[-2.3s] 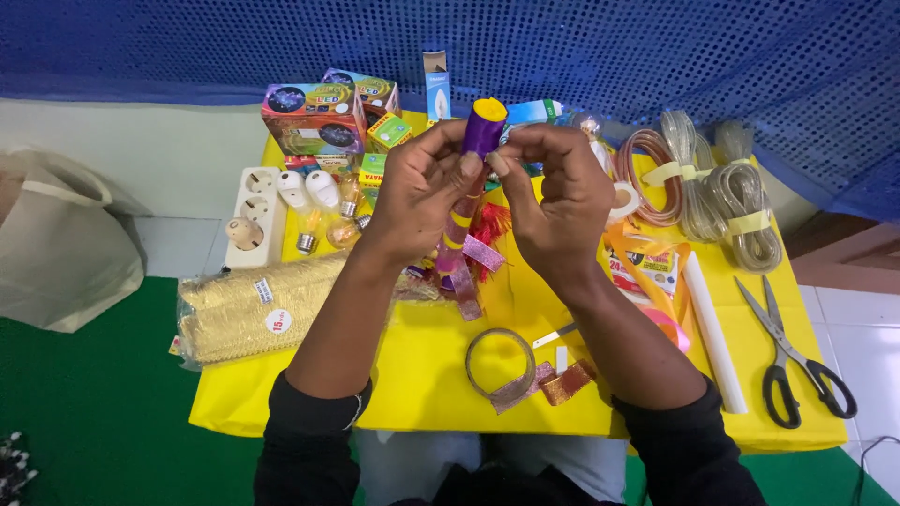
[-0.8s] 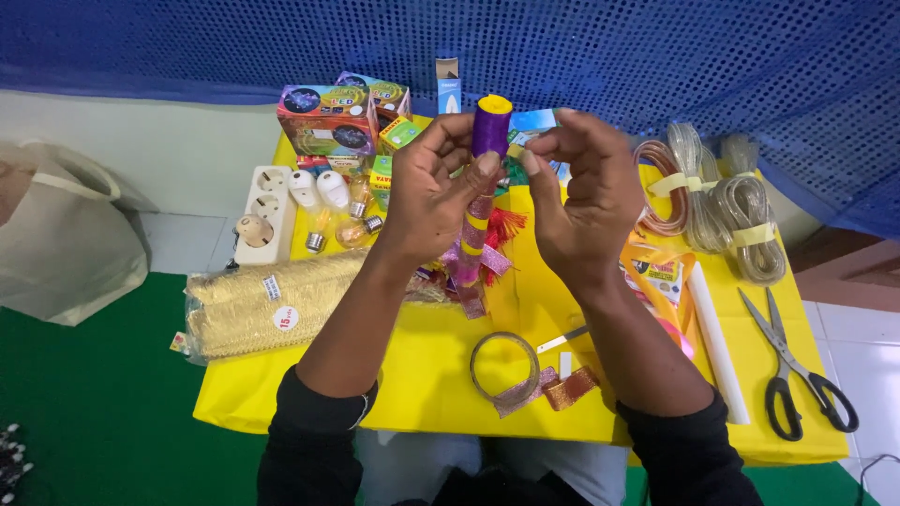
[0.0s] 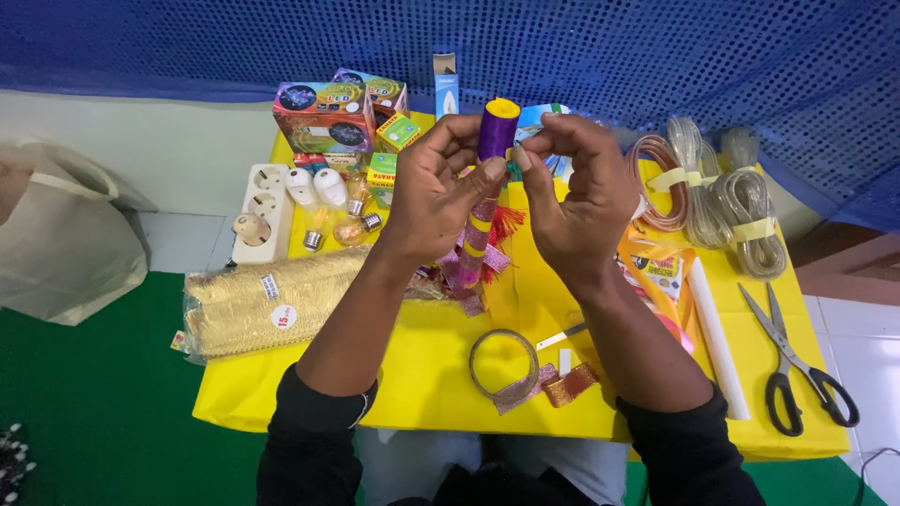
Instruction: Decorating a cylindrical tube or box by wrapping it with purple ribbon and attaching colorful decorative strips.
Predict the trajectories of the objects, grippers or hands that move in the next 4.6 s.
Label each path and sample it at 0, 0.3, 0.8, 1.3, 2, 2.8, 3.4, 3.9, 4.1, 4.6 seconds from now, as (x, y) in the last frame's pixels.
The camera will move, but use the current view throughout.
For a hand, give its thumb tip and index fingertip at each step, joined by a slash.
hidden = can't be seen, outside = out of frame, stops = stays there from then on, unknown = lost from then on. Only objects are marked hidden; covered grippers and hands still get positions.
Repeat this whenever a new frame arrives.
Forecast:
tube wrapped in purple and pink ribbon: (485, 200) (487, 201) (498, 202) (488, 188) (469, 161) (460, 155) (457, 158) (461, 153) stops
left hand: (500, 160)/(497, 125) (503, 161)/(502, 127) (502, 170)/(506, 136) (483, 154)/(478, 122) (431, 131)/(432, 90) (422, 122)/(434, 80) (418, 124)/(425, 79) (424, 123)/(415, 73) (427, 120)/(413, 68) (430, 117)/(417, 78)
right hand: (527, 148)/(546, 116) (527, 148)/(546, 118) (531, 150)/(552, 117) (506, 166)/(493, 142) (472, 177)/(510, 99) (465, 190)/(463, 130) (466, 191)/(458, 139) (469, 178)/(451, 132) (471, 176)/(451, 138) (470, 170)/(460, 143)

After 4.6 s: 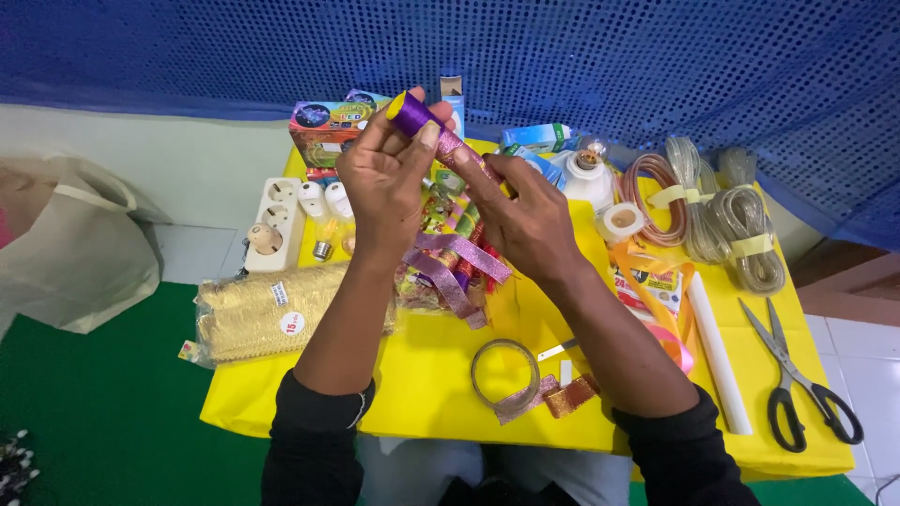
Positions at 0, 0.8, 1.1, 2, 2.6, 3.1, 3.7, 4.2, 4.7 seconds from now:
tube wrapped in purple and pink ribbon: (465, 164) (481, 162) (479, 163) (470, 190) (471, 184) (474, 182) (467, 190) (464, 195) (468, 203)
left hand: (436, 132)/(424, 98) (424, 132)/(433, 88) (433, 135)/(417, 87) (400, 164)/(413, 110) (406, 163)/(428, 110) (419, 164)/(433, 100) (420, 162)/(435, 105) (433, 167)/(444, 119) (480, 193)/(476, 124)
right hand: (473, 183)/(463, 157) (479, 188)/(489, 142) (479, 183)/(485, 142) (478, 202)/(461, 160) (476, 207)/(465, 160) (479, 203)/(463, 159) (478, 209)/(455, 173) (469, 213)/(453, 174) (471, 212)/(460, 192)

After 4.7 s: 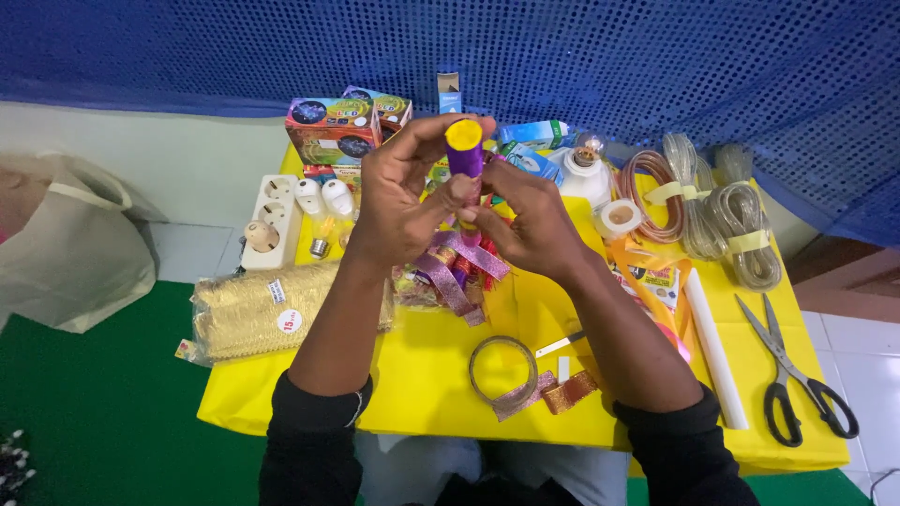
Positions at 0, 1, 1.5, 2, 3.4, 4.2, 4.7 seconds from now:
tube wrapped in purple and pink ribbon: (467, 197) (469, 212) (472, 193) (475, 188) (495, 215) (489, 218) (499, 221)
left hand: (479, 186)/(475, 117) (488, 183)/(486, 136) (442, 161)/(451, 89) (448, 146)/(458, 107) (480, 164)/(487, 138) (474, 160)/(477, 140) (480, 177)/(487, 148)
right hand: (469, 207)/(459, 187) (470, 211)/(458, 202) (462, 214)/(471, 204) (461, 212)/(467, 201) (505, 160)/(506, 167) (505, 157)/(508, 169) (494, 165)/(499, 174)

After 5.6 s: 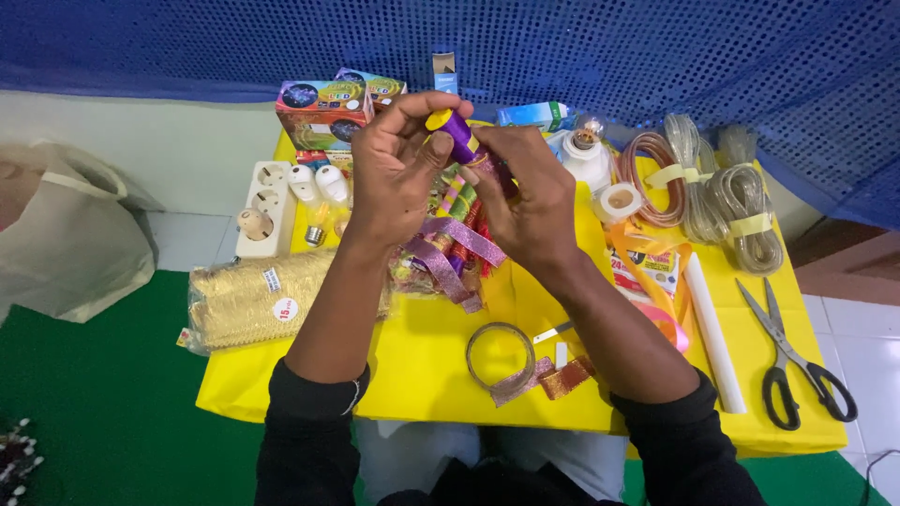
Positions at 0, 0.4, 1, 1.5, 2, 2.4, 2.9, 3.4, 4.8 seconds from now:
tube wrapped in purple and pink ribbon: (492, 176) (495, 168) (514, 150) (513, 149) (505, 153) (505, 148) (505, 148) (503, 150) (511, 249)
left hand: (453, 136)/(456, 103) (442, 133)/(450, 98) (465, 132)/(452, 102) (459, 127)/(447, 101) (453, 122)/(439, 113) (435, 109)/(435, 105) (446, 117)/(442, 105) (450, 134)/(440, 113) (459, 252)/(460, 246)
right hand: (463, 164)/(475, 130) (460, 176)/(484, 103) (495, 161)/(510, 105) (492, 158)/(507, 111) (487, 163)/(497, 119) (489, 159)/(499, 118) (489, 161)/(499, 117) (491, 162)/(499, 116) (503, 264)/(484, 249)

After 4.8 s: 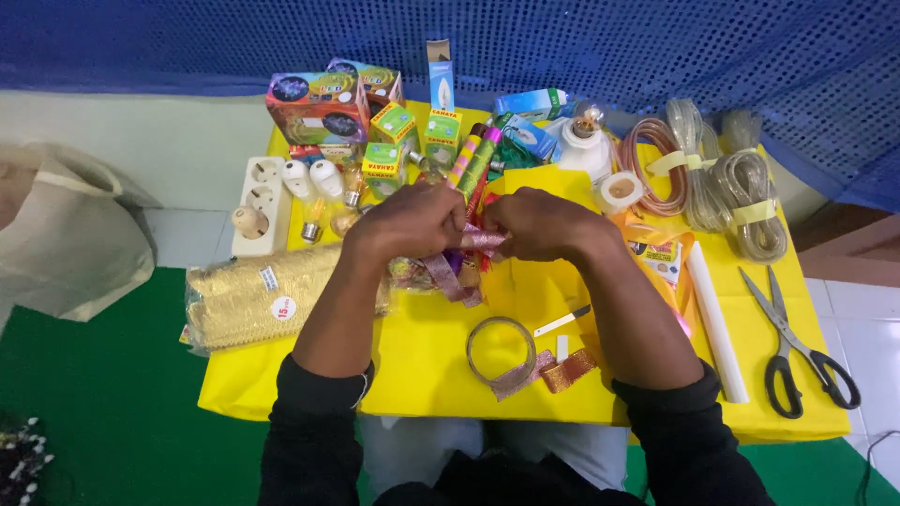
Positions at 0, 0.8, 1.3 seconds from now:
tube wrapped in purple and pink ribbon: (509, 242) (517, 247) (539, 232)
left hand: (456, 245)/(458, 238) (474, 240)/(465, 236) (475, 342)/(433, 335)
right hand: (501, 256)/(482, 241) (509, 227)/(486, 193) (619, 147)/(627, 137)

